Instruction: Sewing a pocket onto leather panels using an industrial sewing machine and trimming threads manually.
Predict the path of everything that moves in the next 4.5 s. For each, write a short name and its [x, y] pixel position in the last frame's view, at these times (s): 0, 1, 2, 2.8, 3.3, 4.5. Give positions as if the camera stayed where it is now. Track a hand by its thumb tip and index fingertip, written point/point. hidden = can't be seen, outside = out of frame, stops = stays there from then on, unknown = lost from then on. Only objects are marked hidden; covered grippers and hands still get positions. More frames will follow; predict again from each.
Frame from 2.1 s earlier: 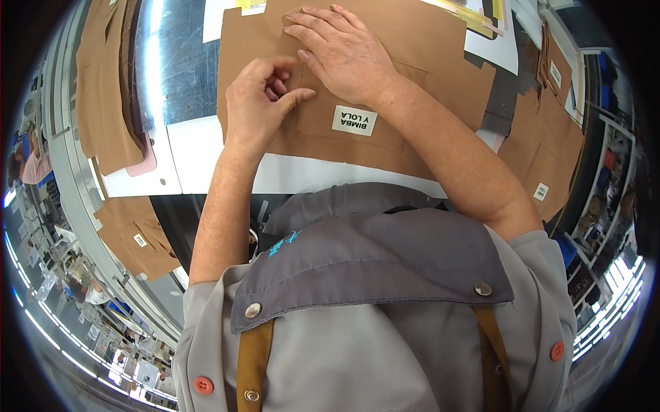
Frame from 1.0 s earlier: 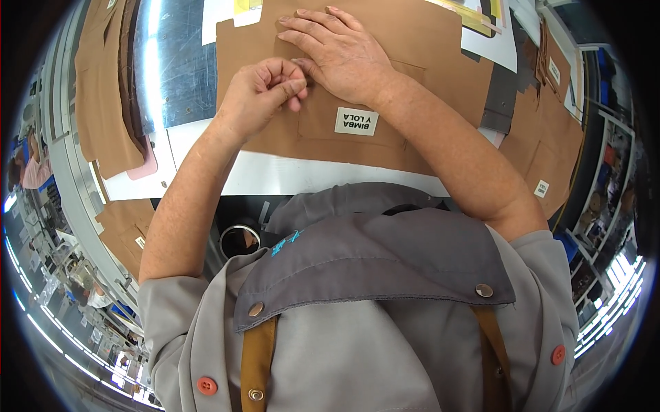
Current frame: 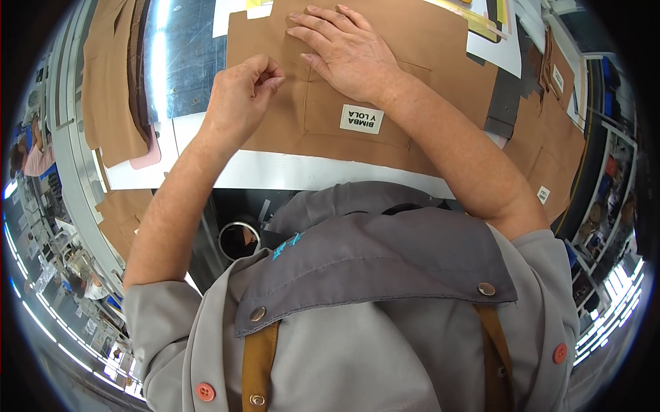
thread snips on a black cord: [576, 101] [576, 101] [576, 101] [583, 100] [586, 100] [326, 63]
left hand: [276, 83]/[273, 78] [312, 91]/[298, 85] [294, 84]/[290, 82] [314, 90]/[305, 49] [341, 93]/[282, 35] unknown
right hand: [303, 56]/[292, 31] [308, 47]/[296, 21] [297, 59]/[287, 36] [568, 101]/[573, 95] [586, 99]/[589, 98] [331, 76]/[341, 63]

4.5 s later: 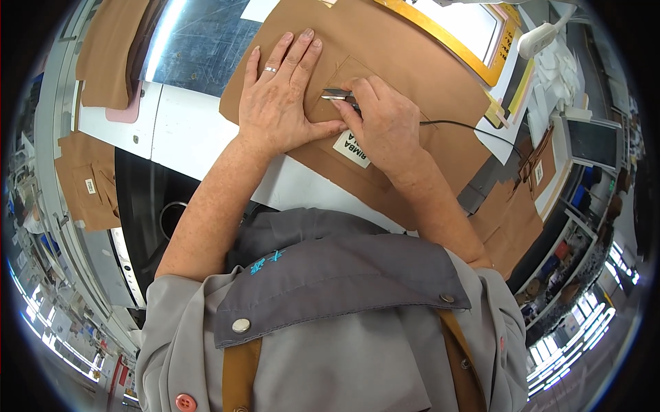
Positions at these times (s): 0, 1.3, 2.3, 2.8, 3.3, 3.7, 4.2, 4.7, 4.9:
thread snips on a black cord: [342, 96] [338, 95] [351, 80] [348, 88] [347, 87] [344, 85] [371, 75] [363, 83] [362, 83]
right hand: [337, 106]/[353, 98] [315, 102]/[342, 91] [340, 93]/[354, 76] [341, 96]/[353, 88] [339, 97]/[353, 90] [334, 96]/[350, 91] [345, 80]/[368, 74] [357, 87]/[357, 66] [357, 85]/[355, 65]

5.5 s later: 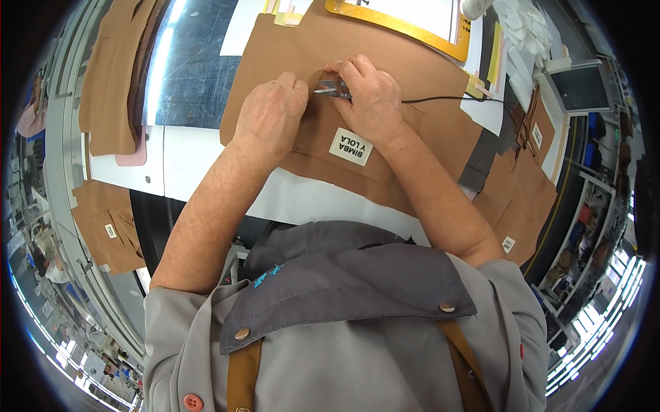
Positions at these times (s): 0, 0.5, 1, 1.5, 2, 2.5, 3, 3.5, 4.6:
thread snips on a black cord: [334, 90] [341, 89] [334, 84] [337, 100] [335, 108] [333, 105] [363, 98] [367, 90] [356, 91]
left hand: [287, 104]/[296, 93] [325, 112]/[321, 108] [318, 106]/[313, 105] [300, 92]/[298, 94] [299, 92]/[296, 93] [302, 91]/[299, 93] [295, 87]/[289, 79] [316, 96]/[319, 89] [250, 109]/[224, 73]
right hand: [333, 91]/[331, 74] [339, 90]/[340, 81] [338, 90]/[336, 74] [324, 103]/[333, 80] [320, 111]/[335, 98] [316, 109]/[330, 100] [336, 109]/[355, 90] [349, 98]/[361, 81] [346, 94]/[360, 80]

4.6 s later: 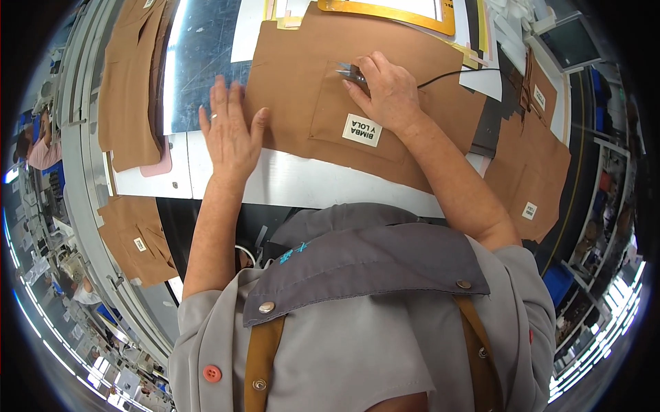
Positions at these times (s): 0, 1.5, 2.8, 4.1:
brown leather panel with labelled pocket: [367, 95] [375, 105] [520, 176] [502, 167]
thread snips on a black cord: [353, 74] [566, 96] [559, 114] [559, 114]
left hand: [263, 110]/[234, 80] [310, 171]/[310, 151] [498, 152]/[497, 151] [447, 210]/[455, 192]
right hand: [348, 84]/[358, 68] [561, 95]/[565, 89] [513, 180]/[461, 172] [545, 229]/[549, 233]

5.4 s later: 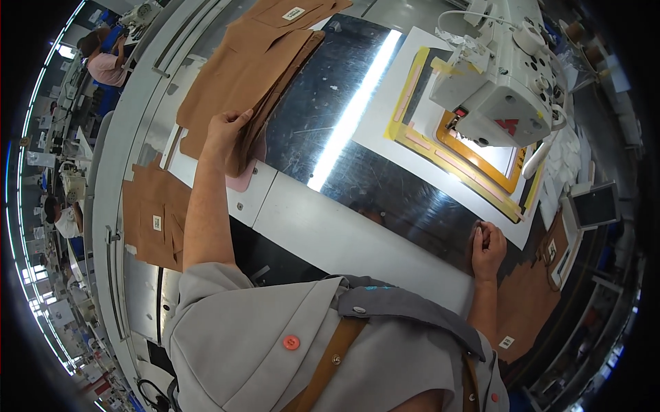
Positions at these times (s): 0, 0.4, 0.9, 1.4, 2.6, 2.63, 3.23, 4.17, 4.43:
white backing strip: [546, 207] [546, 207] [546, 207] [538, 202] [545, 209] [545, 209] [543, 207] [461, 178] [462, 173]
left hand: [252, 112]/[250, 117] [240, 114]/[240, 115] [403, 190]/[414, 181] [431, 196]/[437, 191] [450, 205]/[455, 201] [450, 206]/[455, 201] [445, 207]/[450, 202] [427, 167]/[437, 163] [432, 167]/[439, 157]
right hand: [479, 230]/[482, 225] [477, 227]/[480, 226] [545, 208]/[547, 197] [543, 205]/[544, 202] [559, 203]/[563, 204] [548, 202]/[553, 201] [546, 200]/[547, 200] [483, 203]/[481, 203] [484, 203]/[482, 197]

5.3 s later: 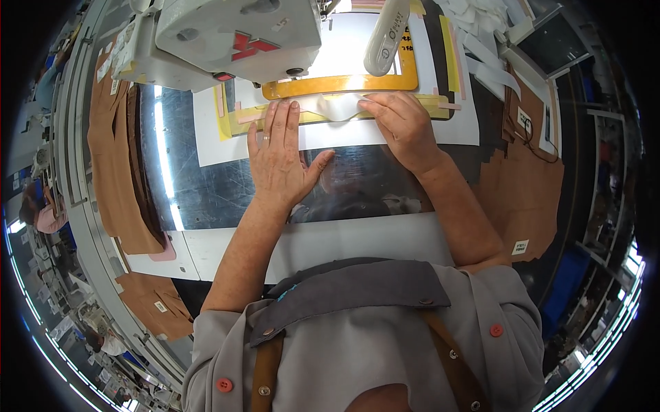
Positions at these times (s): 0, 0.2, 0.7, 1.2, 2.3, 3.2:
white backing strip: [336, 107] [339, 109] [347, 103] [345, 93] [352, 93] [334, 94]
left hand: [334, 153]/[296, 105] [336, 154]/[302, 103] [339, 145]/[299, 101] [335, 140]/[297, 99] [339, 139]/[300, 94] [340, 137]/[303, 94]
right hand: [375, 115]/[368, 103] [377, 118]/[369, 105] [397, 113]/[391, 100] [375, 142]/[376, 109] [367, 138]/[389, 92] [327, 159]/[342, 113]

